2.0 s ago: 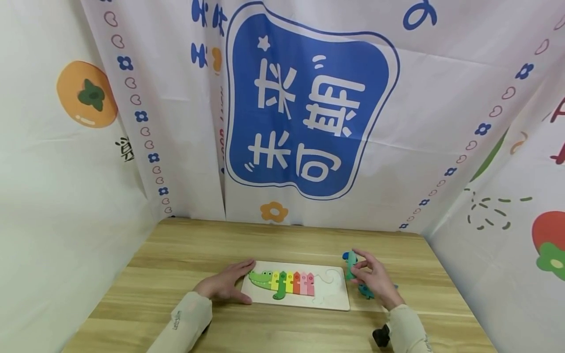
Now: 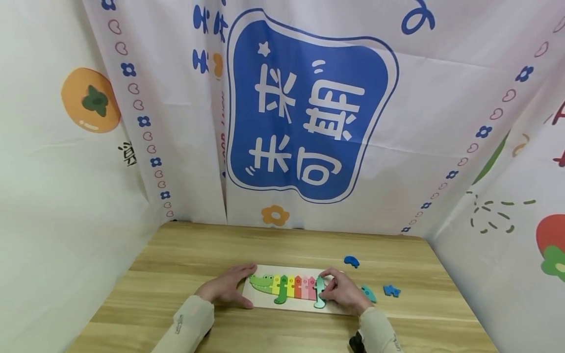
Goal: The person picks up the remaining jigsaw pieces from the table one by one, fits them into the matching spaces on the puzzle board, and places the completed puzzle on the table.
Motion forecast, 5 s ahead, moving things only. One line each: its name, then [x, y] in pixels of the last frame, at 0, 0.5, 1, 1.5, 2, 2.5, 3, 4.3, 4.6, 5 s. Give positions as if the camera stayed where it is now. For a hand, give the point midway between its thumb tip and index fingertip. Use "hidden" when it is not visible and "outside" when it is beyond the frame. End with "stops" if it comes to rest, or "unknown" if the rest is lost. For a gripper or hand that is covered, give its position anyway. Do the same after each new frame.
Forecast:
right hand: [311, 285] [310, 286] [309, 285] [310, 285] [318, 285] [346, 283] [359, 295] [371, 284] [380, 283] [380, 290]

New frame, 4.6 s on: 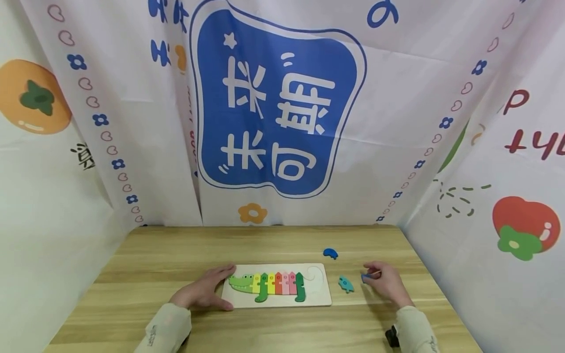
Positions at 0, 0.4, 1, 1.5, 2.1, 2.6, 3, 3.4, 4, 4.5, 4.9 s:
blue crocodile body puzzle piece: [367, 277] [366, 279] [362, 267] [353, 262] [347, 260] [340, 265] [327, 271] [315, 276] [310, 283] stops
right hand: [357, 273] [357, 279] [354, 267] [347, 259] [340, 257] [332, 258] [320, 265] [307, 271] [300, 279] stops

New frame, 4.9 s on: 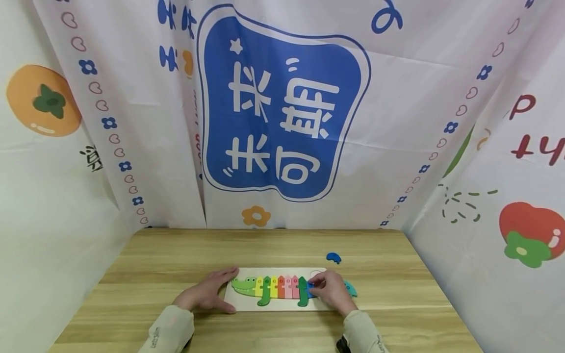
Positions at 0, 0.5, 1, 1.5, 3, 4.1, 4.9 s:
teal crocodile tail puzzle piece: [351, 289] [351, 289] [351, 289] [347, 286] [334, 275] [319, 286] [320, 287]
right hand: [301, 286] [301, 286] [336, 279] [336, 285] [325, 269] [311, 282] [311, 284]

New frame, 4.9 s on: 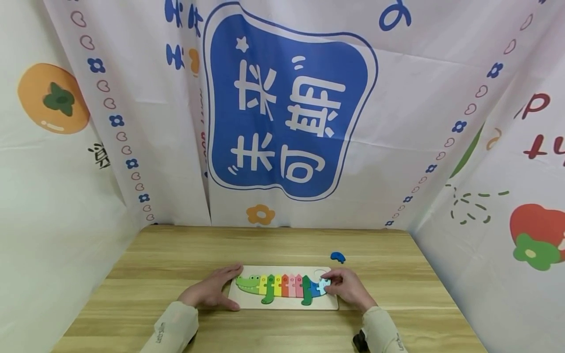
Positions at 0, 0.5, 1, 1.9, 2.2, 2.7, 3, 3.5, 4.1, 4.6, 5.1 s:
dark blue curved tail tip puzzle piece: [338, 257] [338, 257] [338, 257] [338, 257] [338, 257] [338, 257] [338, 257] [339, 262] [338, 271] [337, 266] [330, 268]
right hand: [315, 283] [315, 285] [314, 284] [316, 281] [322, 285] [329, 277] [335, 255] [331, 261] [332, 270] [330, 263] [322, 265]

